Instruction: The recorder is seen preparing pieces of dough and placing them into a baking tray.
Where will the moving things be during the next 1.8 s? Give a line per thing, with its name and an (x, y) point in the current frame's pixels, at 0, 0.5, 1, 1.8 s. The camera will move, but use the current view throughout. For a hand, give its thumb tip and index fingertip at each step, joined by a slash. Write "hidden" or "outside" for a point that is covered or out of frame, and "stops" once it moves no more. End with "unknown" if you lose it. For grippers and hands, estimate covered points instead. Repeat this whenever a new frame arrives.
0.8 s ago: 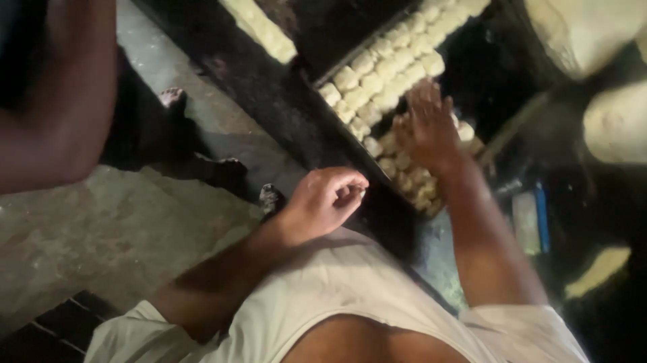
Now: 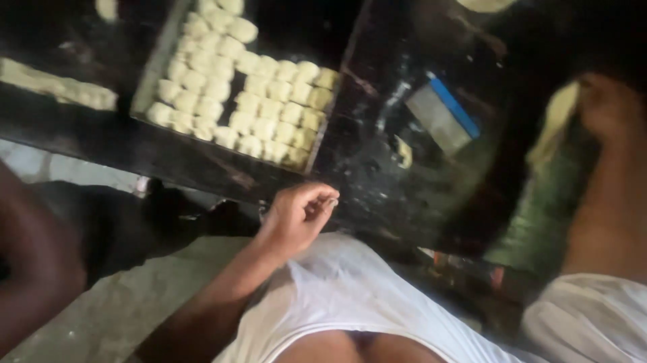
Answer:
long flat strip of dough: (555, 121) (566, 182) (532, 214) (542, 216)
left hand: (332, 203)/(333, 194) (402, 199)/(405, 189) (419, 196)/(422, 189) (424, 199)/(428, 193)
right hand: (589, 93)/(587, 84) (592, 169)/(610, 145) (569, 225)/(576, 212) (511, 231)/(528, 208)

